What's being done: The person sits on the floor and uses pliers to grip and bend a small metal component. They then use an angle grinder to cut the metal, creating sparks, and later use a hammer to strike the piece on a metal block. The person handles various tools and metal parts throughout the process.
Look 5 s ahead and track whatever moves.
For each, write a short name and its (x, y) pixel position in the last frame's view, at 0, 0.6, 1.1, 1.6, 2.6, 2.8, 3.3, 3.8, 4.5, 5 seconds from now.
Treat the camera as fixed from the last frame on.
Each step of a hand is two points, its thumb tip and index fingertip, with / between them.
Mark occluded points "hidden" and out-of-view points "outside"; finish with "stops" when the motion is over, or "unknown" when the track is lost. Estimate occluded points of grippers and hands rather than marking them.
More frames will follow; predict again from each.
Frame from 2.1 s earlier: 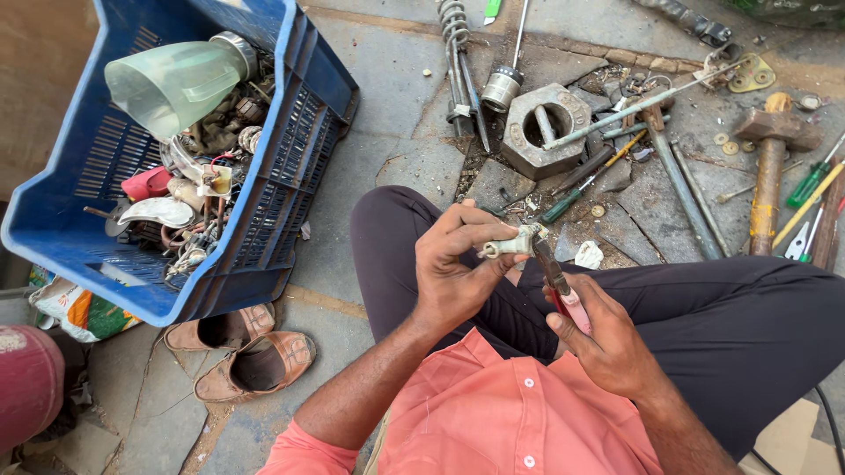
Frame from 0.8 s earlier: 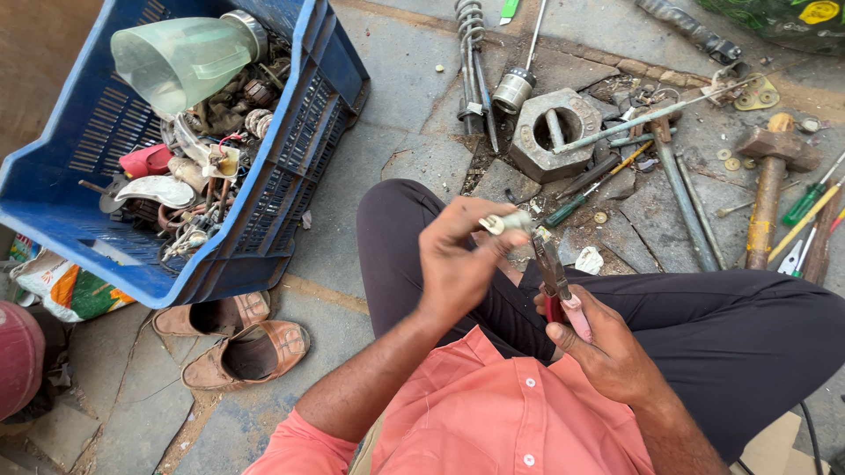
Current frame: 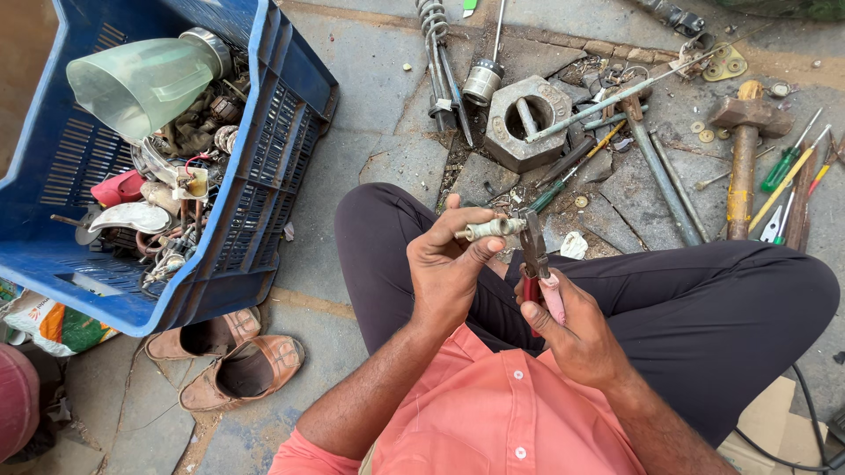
small metal tap fitting: (494, 228) (516, 224) (534, 220) (536, 235) (539, 258) (538, 254) (512, 217) (476, 147) (498, 133) (500, 142)
pliers with red and pink handles: (537, 267) (559, 262) (566, 266) (553, 295) (560, 310) (554, 317) (531, 305) (560, 229) (576, 197) (567, 208)
left hand: (503, 241)/(494, 217) (499, 236)/(517, 216) (533, 231)/(534, 193) (562, 244)/(555, 213) (546, 275)/(567, 244) (551, 276)/(565, 241) (526, 237)/(539, 216) (473, 158)/(493, 147) (480, 151)/(496, 140) (489, 155)/(498, 146)
right hand: (524, 304)/(525, 296) (540, 278)/(572, 245) (544, 302)/(547, 282) (559, 319)/(527, 301) (570, 336)/(533, 328) (570, 337)/(529, 332) (548, 340)/(504, 319) (561, 249)/(536, 236) (570, 205)/(557, 202) (563, 207)/(553, 205)

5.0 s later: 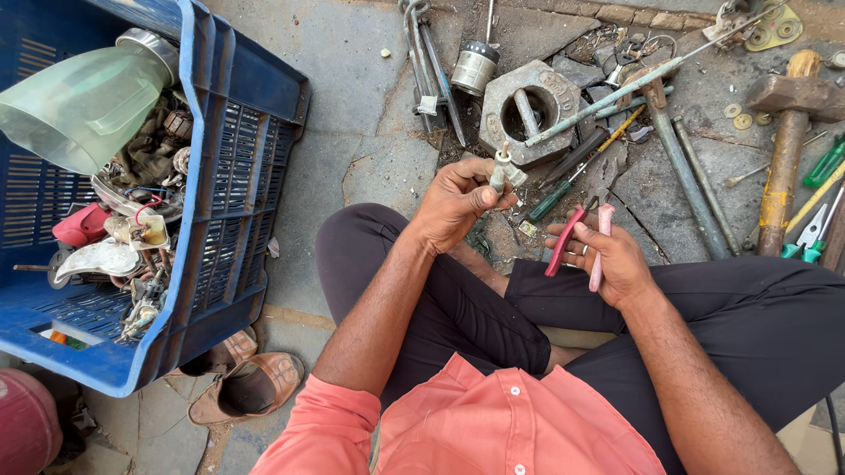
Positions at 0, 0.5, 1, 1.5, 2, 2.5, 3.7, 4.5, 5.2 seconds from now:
small metal tap fitting: (504, 172) (509, 173) (514, 163) (520, 171) (523, 164) (532, 176) (533, 215) (600, 295) (692, 449)
pliers with red and pink handles: (586, 222) (585, 225) (558, 237) (549, 244) (551, 227) (544, 235) (543, 259) (591, 359) outside
left hand: (491, 191)/(502, 173) (498, 195)/(509, 174) (499, 175)/(510, 165) (503, 179)/(512, 169) (505, 182)/(508, 167) (515, 198)/(517, 172) (546, 277)/(548, 245) (616, 404)/(627, 339) outside
right hand: (582, 223)/(570, 217) (578, 229)/(566, 223) (557, 266)/(532, 231) (551, 278)/(522, 246) (543, 261)/(544, 246) (541, 268)/(544, 226) (530, 291)/(560, 250) outside (629, 315)/(617, 305)

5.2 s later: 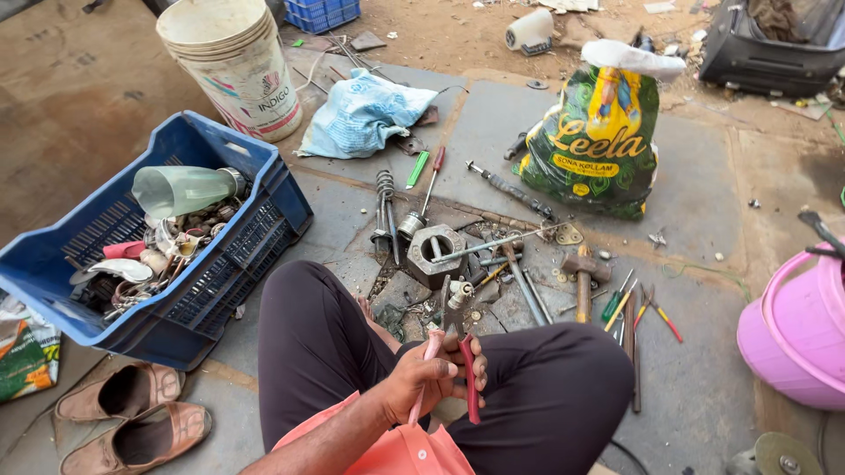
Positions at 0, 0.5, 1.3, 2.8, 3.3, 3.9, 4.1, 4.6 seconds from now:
small metal tap fitting: (458, 293) (397, 299) (389, 250) (366, 247) (363, 247) (361, 247) (365, 245) (382, 237)
pliers with red and pink handles: (449, 343) (393, 346) (389, 285) (365, 277) (361, 275) (360, 275) (365, 272) (378, 263)
angle grinder: (766, 462) (703, 454) (618, 326) (469, 295) (454, 278) stops
grey-green metal tube: (475, 248) (475, 248) (475, 248) (475, 248) (475, 248) (478, 262) (476, 230) (500, 215)
long thin metal rod: (539, 231) (539, 231) (539, 231) (539, 231) (539, 231) (562, 238) (589, 226) (609, 227)
left hand: (452, 375)/(477, 351) (398, 365)/(411, 345) (399, 291)/(403, 288) (366, 286)/(376, 277) (362, 288)/(374, 278) (361, 289)/(372, 279) (364, 285)/(376, 276) (374, 275)/(389, 269)
right hand: (480, 349)/(473, 342) (386, 343)/(377, 336) (384, 342)/(382, 341) (475, 334)/(503, 337) (539, 253)/(534, 233) (516, 258)/(520, 257) (520, 234)/(528, 235) (620, 235)/(619, 230)

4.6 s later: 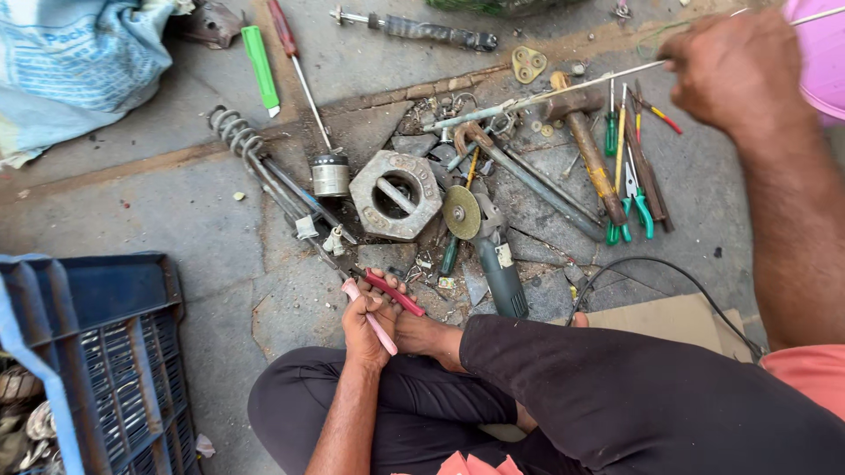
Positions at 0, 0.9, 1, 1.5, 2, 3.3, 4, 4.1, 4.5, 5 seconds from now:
small metal tap fitting: (335, 240) (340, 239) (340, 239) (348, 237) (347, 240) (364, 231) (369, 229) (372, 230) (376, 233) (381, 238)
pliers with red and pink handles: (362, 281) (364, 283) (365, 282) (371, 279) (369, 284) (387, 271) (388, 268) (389, 269) (399, 272) (409, 279)
angle grinder: (491, 247) (491, 247) (491, 247) (491, 247) (491, 247) (491, 247) (490, 255) (491, 255) (500, 221) (468, 225)
long thin metal rod: (660, 62) outside hidden hidden hidden hidden hidden hidden hidden hidden
flat rusty metal file: (643, 168) (643, 168) (643, 168) (605, 94) (685, 113) hidden hidden hidden hidden hidden
left hand: (375, 303)/(379, 274) (378, 304)/(383, 274) (378, 302)/(385, 273) (384, 302)/(390, 275) (382, 303)/(389, 274) (412, 278)/(402, 263) (412, 278)/(400, 264) (413, 277)/(399, 264) (419, 280)/(400, 278) (426, 278)/(406, 276)
right hand: (688, 72)/(678, 61) (835, 35)/(834, 50) (773, 88)/(753, 95) (643, 184)/(641, 189) (691, 131)/(682, 142) (519, 271)/(539, 266) (490, 281)/(512, 255) (492, 279)/(507, 256) (504, 247)/(509, 215) (487, 247)/(477, 212)

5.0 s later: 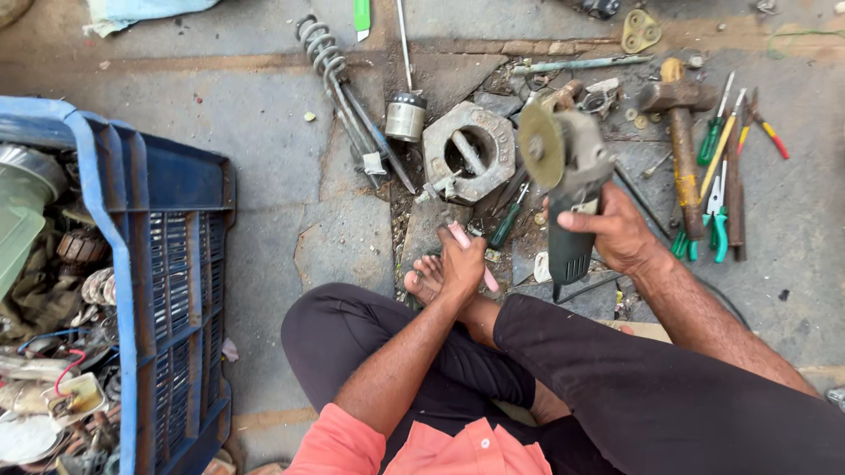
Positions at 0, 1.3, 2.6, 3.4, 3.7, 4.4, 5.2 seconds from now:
angle grinder: (576, 189) (545, 202) (516, 188) stops
right hand: (564, 219)/(558, 181) (530, 209)/(541, 191) (499, 195)/(528, 176) (497, 199)/(526, 175) (498, 199)/(528, 168) (499, 200)/(530, 173) (499, 201)/(539, 161)

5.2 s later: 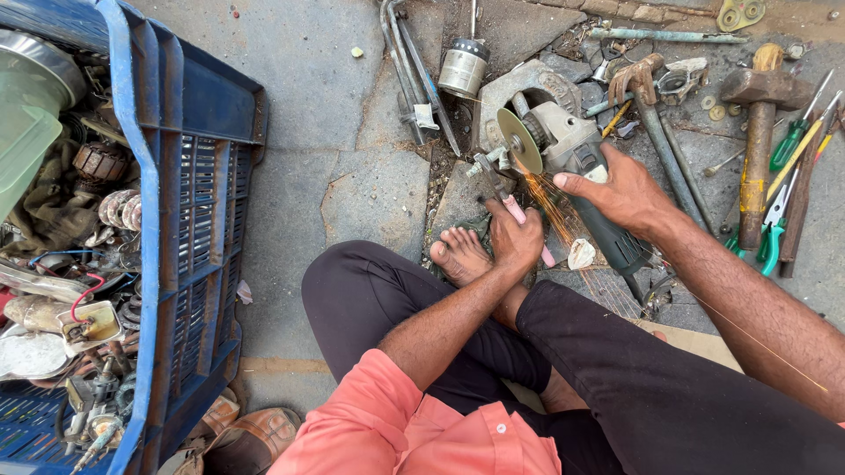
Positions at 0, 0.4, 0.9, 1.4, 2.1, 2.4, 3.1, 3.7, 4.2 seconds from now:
small metal tap fitting: (490, 158) (491, 160) (491, 159) (491, 155) (491, 155) (491, 152) (493, 149) (483, 144) (514, 191)
pliers with red and pink handles: (510, 206) (510, 207) (512, 205) (510, 200) (512, 198) (513, 197) (514, 196) (497, 200) (503, 263)
angle grinder: (585, 172) (584, 170) (587, 170) (586, 166) (584, 161) (587, 161) (594, 162) (674, 177) outside
left hand: (531, 211)/(500, 204) (531, 211)/(500, 204) (530, 210)/(501, 204) (530, 203)/(499, 199) (530, 206)/(504, 201) (530, 204)/(500, 199) (533, 201)/(501, 195) (516, 216)/(516, 193) (461, 282)/(528, 250)
right hand: (557, 184)/(606, 146) (558, 182)/(605, 148) (560, 181)/(609, 144) (556, 175)/(603, 141) (560, 172)/(602, 146) (564, 176)/(608, 148) (574, 166)/(604, 150) (721, 153)/(674, 171) outside

